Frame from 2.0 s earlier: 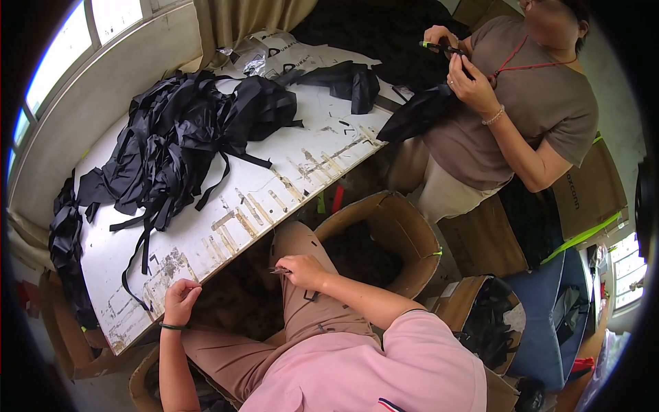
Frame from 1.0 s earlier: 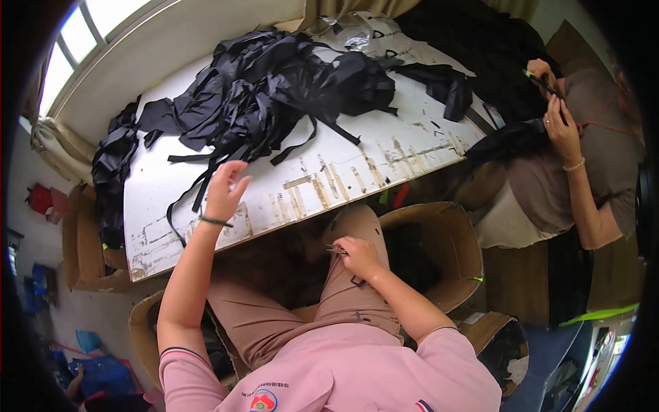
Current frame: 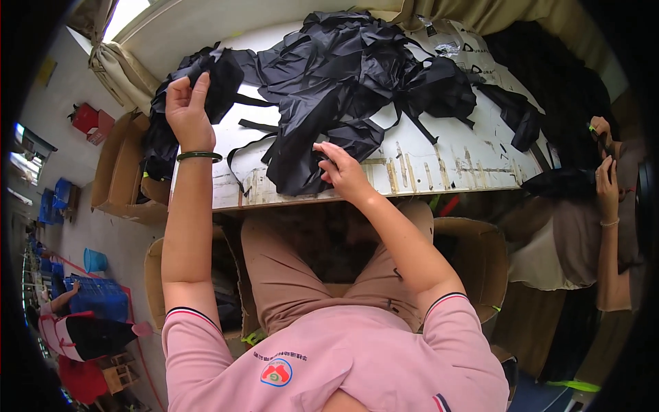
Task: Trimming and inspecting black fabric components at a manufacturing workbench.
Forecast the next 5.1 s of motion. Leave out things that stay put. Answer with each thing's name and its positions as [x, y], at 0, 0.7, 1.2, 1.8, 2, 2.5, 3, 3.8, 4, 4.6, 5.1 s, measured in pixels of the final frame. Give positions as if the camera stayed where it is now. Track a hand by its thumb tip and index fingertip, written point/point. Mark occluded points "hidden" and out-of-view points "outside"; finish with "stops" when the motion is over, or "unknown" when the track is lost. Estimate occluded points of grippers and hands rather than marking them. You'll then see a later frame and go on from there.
small thread snips: [322, 153] [430, 192] [405, 232] [403, 188] [412, 197] [392, 215] [390, 224] [378, 235] [393, 239] [386, 222] [383, 216]
black fabric piece with strap: [214, 82] [387, 217] [354, 196] [373, 240] [319, 193] [334, 226] [341, 241] [329, 258] [321, 260] [351, 252] [352, 252]
left hand: [204, 80]/[195, 82] [352, 269]/[354, 245] [270, 182]/[276, 181] [348, 245]/[353, 225] [321, 203]/[324, 195] [305, 223]/[311, 212] [344, 244]/[335, 219] [333, 251]/[320, 239] [311, 249]/[310, 239] [345, 248]/[346, 229] [341, 241]/[339, 233]
right hand: [324, 161]/[319, 145] [394, 197]/[398, 184] [380, 237]/[382, 236] [375, 197]/[359, 194] [396, 193]/[383, 195] [365, 225]/[369, 219] [358, 232]/[363, 228] [362, 243]/[367, 231] [361, 262]/[368, 246] [357, 238]/[364, 226] [357, 232]/[353, 224]

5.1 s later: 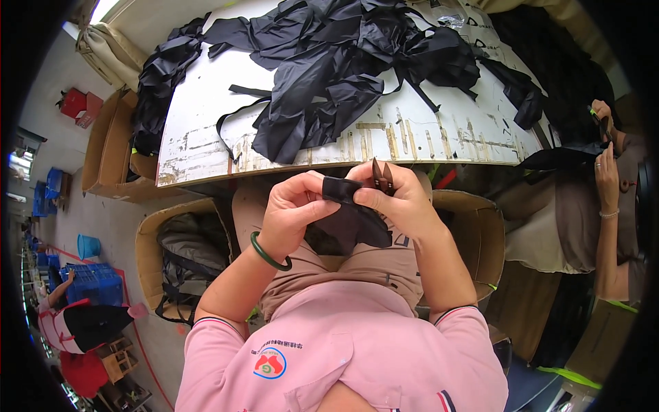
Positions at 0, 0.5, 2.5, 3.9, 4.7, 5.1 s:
small thread snips: [383, 179] [371, 185] [347, 216] [356, 214] [382, 220] [365, 229]
black fabric piece with strap: [348, 218] [349, 232] [336, 199] [345, 209] [345, 219] [343, 233]
left hand: [336, 207]/[334, 198] [339, 222]/[334, 217] [325, 203]/[320, 199] [339, 213]/[337, 212] [336, 221]/[333, 213] [344, 230]/[341, 225]
right hand: [354, 196]/[349, 188] [354, 201]/[346, 194] [345, 232]/[339, 240] [342, 231]/[355, 217] [364, 236]/[379, 224] [361, 249]/[372, 229]

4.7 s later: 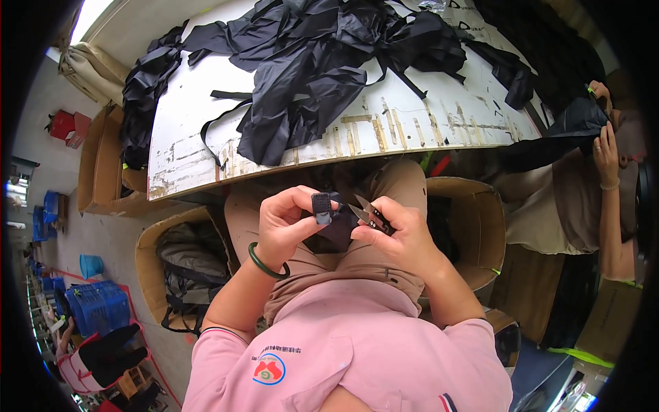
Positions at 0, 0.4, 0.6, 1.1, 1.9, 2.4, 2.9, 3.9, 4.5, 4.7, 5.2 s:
small thread snips: [373, 216] [356, 226] [357, 226] [358, 229] [500, 236] [482, 219] [337, 135] [349, 199] [358, 188] [361, 183] [384, 184]
black fabric piece with strap: [334, 218] [333, 233] [333, 237] [331, 241] [424, 220] hidden hidden hidden hidden hidden hidden
black fabric piece with strap: [272, 122] [272, 122] [272, 122] [272, 122] [274, 103] [170, 99] [297, 227] [288, 188] [310, 181] [313, 168] [327, 209]
left hand: [324, 221]/[320, 213] [334, 230]/[330, 225] [336, 234]/[334, 227] [338, 234]/[336, 228] [297, 120]/[276, 102] [132, 77]/[137, 73] [341, 299]/[336, 288] [236, 159]/[256, 135] [242, 173]/[258, 151] [232, 165]/[255, 147] [301, 206]/[291, 172]
right hand: [355, 234]/[370, 220] [353, 248]/[363, 226] [352, 248]/[366, 228] [358, 246]/[373, 229] [492, 237]/[496, 239] [475, 213]/[469, 214] [313, 153]/[309, 143] [317, 216]/[324, 193] [329, 206]/[352, 198] [332, 200]/[341, 193] [346, 204]/[369, 203]

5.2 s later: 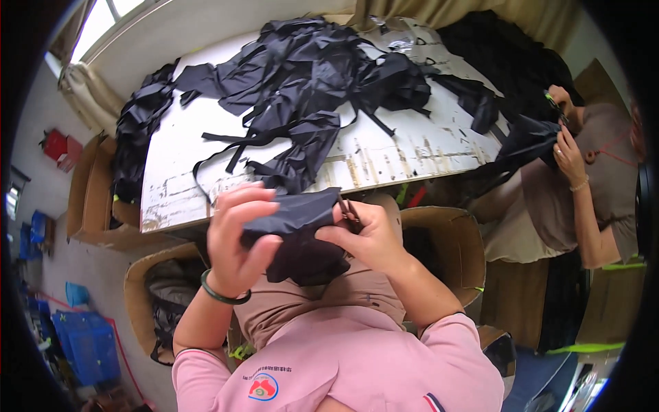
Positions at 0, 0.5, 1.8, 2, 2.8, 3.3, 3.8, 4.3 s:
small thread snips: [350, 215] [349, 216] [337, 246] [339, 222] [326, 209] [314, 217] [323, 242] [314, 246]
black fabric piece with strap: [301, 235] [302, 259] [321, 287] [319, 259] [307, 251] [312, 260] [298, 241] [300, 244]
left hand: [280, 236]/[271, 209] [299, 245]/[298, 240] [336, 271]/[339, 269] [302, 224]/[307, 213] [295, 241]/[291, 237] [306, 257]/[300, 252] [291, 236]/[283, 235] [297, 244]/[291, 241]
right hand: [319, 234]/[339, 233] [319, 232]/[321, 227] [311, 274]/[312, 265] [316, 233]/[320, 224] [308, 229]/[305, 221] [310, 238]/[304, 234] [317, 257]/[323, 257] [302, 263]/[320, 256]

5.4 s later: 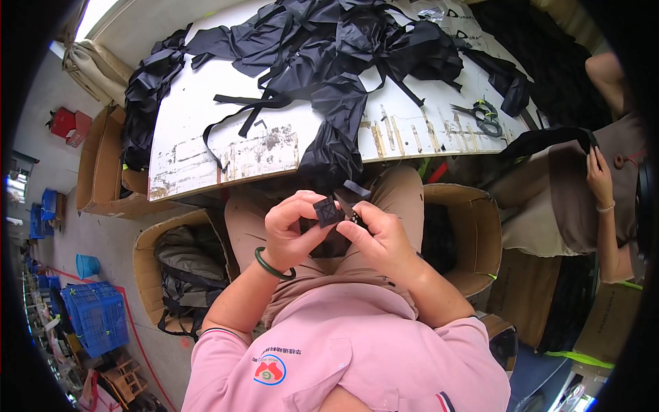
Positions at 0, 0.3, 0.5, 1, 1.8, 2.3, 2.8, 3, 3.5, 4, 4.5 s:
small thread snips: [351, 213] [360, 223] [361, 230] [357, 235] [362, 253] [350, 259] [370, 226] [358, 236] [360, 231] [378, 219] [520, 243]
black fabric piece with strap: [329, 227] [334, 239] [334, 246] [334, 253] [315, 281] [312, 285] [334, 260] [336, 242] [339, 245] [346, 241] [439, 236]
left hand: [330, 224]/[324, 220] [328, 233]/[324, 228] [330, 242]/[327, 234] [332, 251]/[329, 244] [318, 269]/[327, 260] [319, 274]/[329, 266] [333, 252]/[337, 243] [339, 229]/[340, 221] [340, 234]/[342, 228] [353, 237]/[352, 230] [343, 130]/[327, 113]
right hand: [339, 228]/[350, 225] [352, 240]/[365, 236] [356, 251]/[374, 240] [354, 254]/[372, 242] [359, 275]/[369, 257] [353, 275]/[364, 257] [361, 247]/[376, 234] [351, 255]/[369, 239] [353, 253]/[370, 238] [363, 235]/[373, 223] [510, 246]/[515, 250]

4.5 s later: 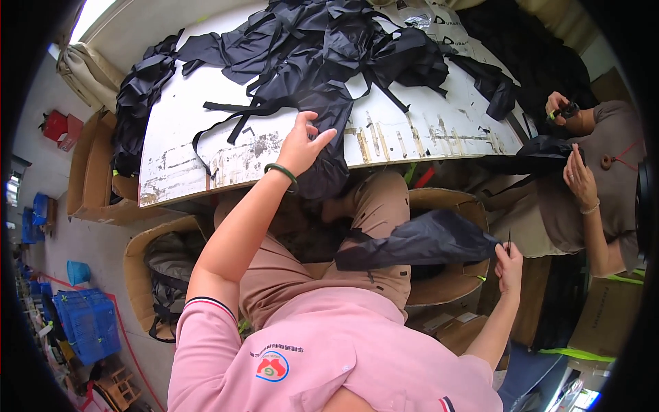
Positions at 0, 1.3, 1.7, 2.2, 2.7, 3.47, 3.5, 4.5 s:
small thread snips: [508, 245] [305, 292] [375, 210] [353, 180] [363, 187] [367, 200] [371, 199] [353, 211]
black fabric piece with strap: [323, 149] [331, 233] [274, 166] [302, 192] [313, 207] [312, 231] [312, 230] [321, 254]
left hand: [332, 136]/[317, 120] [336, 222]/[343, 203] [246, 164]/[254, 138] [257, 180]/[284, 163] [294, 208]/[297, 203] [320, 234]/[312, 214] [319, 234]/[311, 216] [321, 209]/[323, 190]
right hand: [498, 248]/[503, 252] [316, 283]/[305, 275] [343, 208]/[344, 199] [317, 195]/[336, 192] [334, 202]/[345, 200] [338, 211]/[349, 207] [340, 210]/[350, 204] [327, 232]/[330, 222]

